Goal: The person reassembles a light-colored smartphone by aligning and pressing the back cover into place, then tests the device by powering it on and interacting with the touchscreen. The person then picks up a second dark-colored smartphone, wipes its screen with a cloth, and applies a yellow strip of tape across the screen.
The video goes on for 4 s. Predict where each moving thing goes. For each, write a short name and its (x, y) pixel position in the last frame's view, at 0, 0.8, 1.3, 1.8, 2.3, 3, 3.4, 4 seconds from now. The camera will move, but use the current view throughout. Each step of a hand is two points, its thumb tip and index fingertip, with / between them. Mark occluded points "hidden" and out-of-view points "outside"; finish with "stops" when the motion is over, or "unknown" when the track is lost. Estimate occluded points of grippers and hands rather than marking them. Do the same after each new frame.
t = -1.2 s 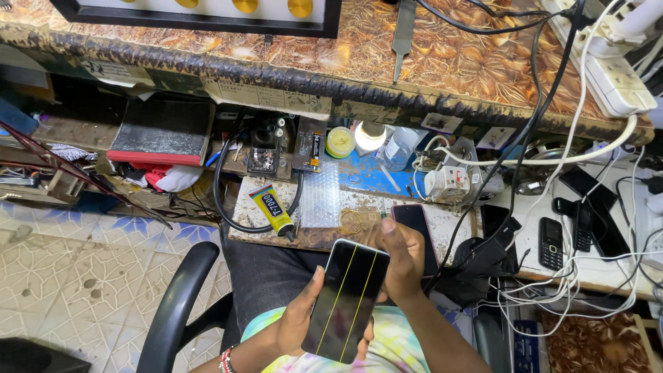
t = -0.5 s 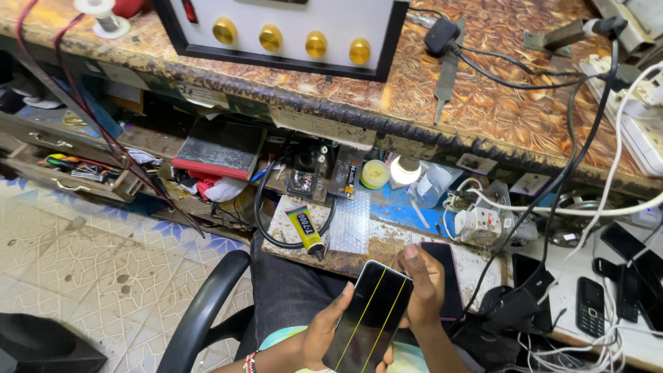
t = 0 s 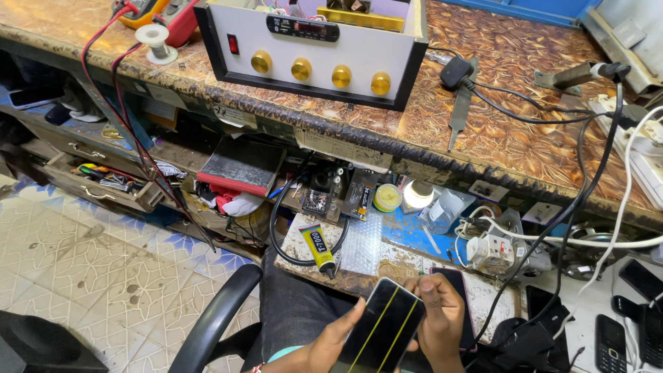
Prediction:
smartphone with two yellow lines on its screen: (381, 329) (387, 328) (388, 329) (392, 331) (391, 295) (346, 301) (341, 322) (330, 369)
left hand: (365, 303)/(413, 335) (370, 305)/(410, 320) (374, 306)/(413, 323) (376, 306)/(416, 342) (340, 283)/(361, 269) (328, 257)/(346, 254) (322, 279)/(364, 280) (319, 321)/(373, 367)
right hand: (427, 288)/(419, 303) (430, 287)/(422, 303) (433, 285)/(426, 312) (424, 293)/(400, 297) (443, 295)/(421, 299) (378, 342)/(365, 320) (361, 365)/(345, 337) (381, 287)/(384, 289)

